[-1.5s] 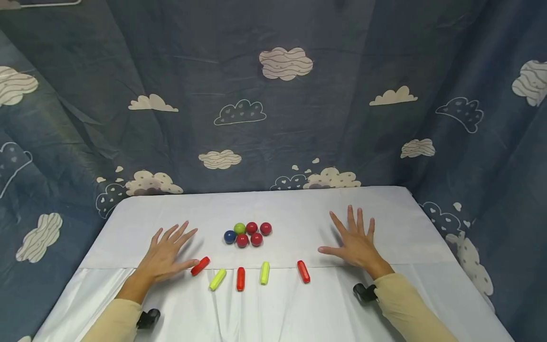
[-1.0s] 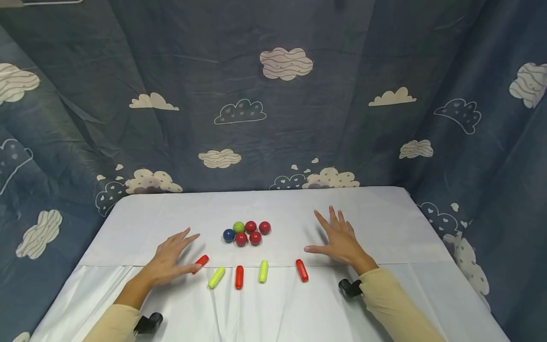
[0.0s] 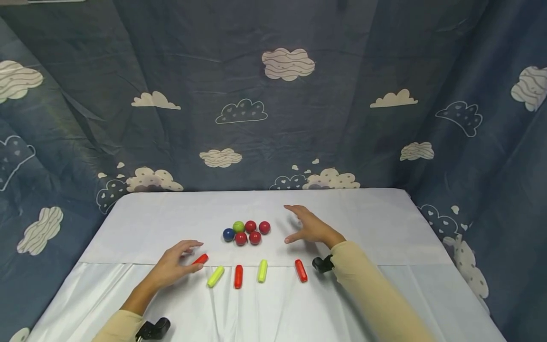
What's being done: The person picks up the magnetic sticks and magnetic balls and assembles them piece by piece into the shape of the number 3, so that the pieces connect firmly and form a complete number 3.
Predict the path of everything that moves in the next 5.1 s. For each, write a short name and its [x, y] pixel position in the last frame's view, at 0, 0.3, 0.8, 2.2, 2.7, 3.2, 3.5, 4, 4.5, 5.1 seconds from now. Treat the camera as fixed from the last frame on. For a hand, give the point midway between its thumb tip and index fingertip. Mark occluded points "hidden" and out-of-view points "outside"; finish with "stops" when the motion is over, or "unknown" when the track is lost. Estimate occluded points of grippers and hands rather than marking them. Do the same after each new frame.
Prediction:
red magnetic stick: [199, 262] [199, 262] [199, 262] [198, 260] [198, 260] [198, 260] [201, 260] [214, 267] [226, 271] [244, 282]
left hand: [212, 253] [211, 253] [213, 254] [213, 259] [213, 259] [215, 258] [217, 258] [232, 265] [244, 269] [260, 281]
right hand: [292, 223] [284, 220] [275, 224] [270, 227] stops

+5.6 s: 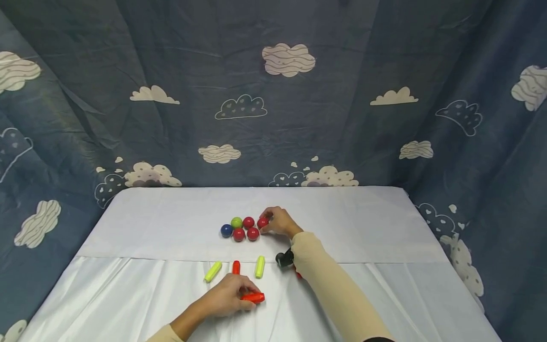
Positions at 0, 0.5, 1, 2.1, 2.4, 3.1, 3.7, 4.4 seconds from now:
red magnetic ball: [263, 223] [263, 224] [263, 224] [282, 239] [285, 249] [279, 281] [276, 294] [275, 295]
right hand: [269, 224] [269, 224] [269, 224] [287, 240] [291, 250] [286, 283] [283, 294] [283, 295]

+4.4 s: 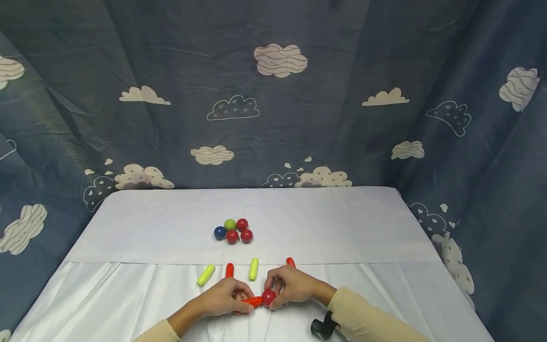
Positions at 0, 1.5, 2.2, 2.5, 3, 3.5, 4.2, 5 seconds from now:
blue magnetic ball: [220, 233] [220, 233] [220, 233] [219, 233] [220, 233] [218, 232] [212, 235] [208, 247]
left hand: [262, 303] [229, 236] [226, 229] [230, 228] [230, 230] [228, 230] [224, 235] [221, 247]

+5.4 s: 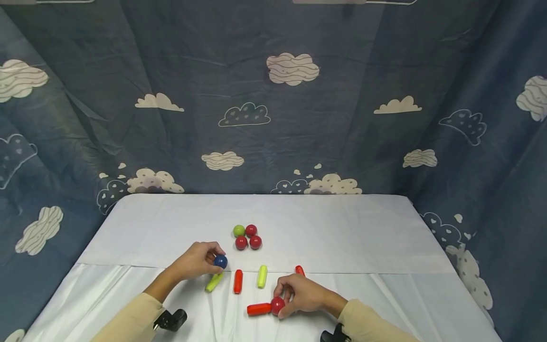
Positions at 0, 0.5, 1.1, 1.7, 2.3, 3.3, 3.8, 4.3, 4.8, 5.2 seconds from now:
blue magnetic ball: [220, 262] [225, 282] [234, 300] [236, 309] [238, 309] [237, 306] stops
left hand: [232, 263] [236, 283] [246, 301] [248, 309] [250, 309] [253, 305] [266, 305] [269, 306] stops

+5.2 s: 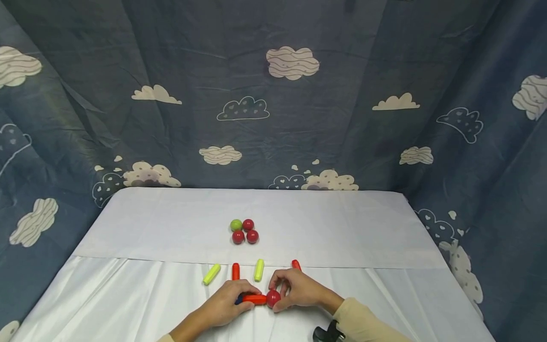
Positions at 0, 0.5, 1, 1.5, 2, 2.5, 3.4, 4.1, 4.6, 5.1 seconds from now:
red magnetic stick: [296, 265] [296, 265] [296, 265] [296, 271] [289, 270] [277, 271] [273, 278] stops
right hand: [280, 297] [290, 274] [299, 264] [299, 266] [292, 264] [281, 265] [277, 271] [277, 267] [277, 247] [267, 236]

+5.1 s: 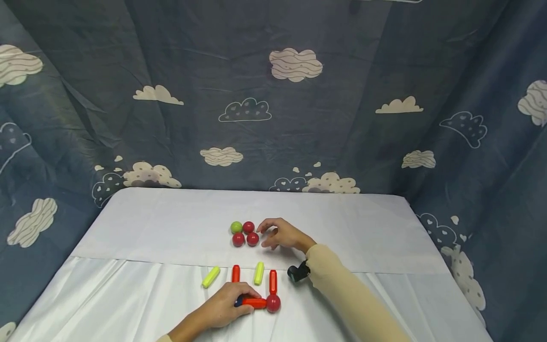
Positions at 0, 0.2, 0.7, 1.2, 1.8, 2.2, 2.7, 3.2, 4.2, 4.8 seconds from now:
red magnetic ball: [252, 239] [252, 239] [256, 241] [257, 243] [266, 245] [272, 248] [274, 254] [275, 261] stops
right hand: [268, 238] [264, 238] [262, 241] [262, 243] [271, 244] [275, 246] [278, 251] [279, 258] stops

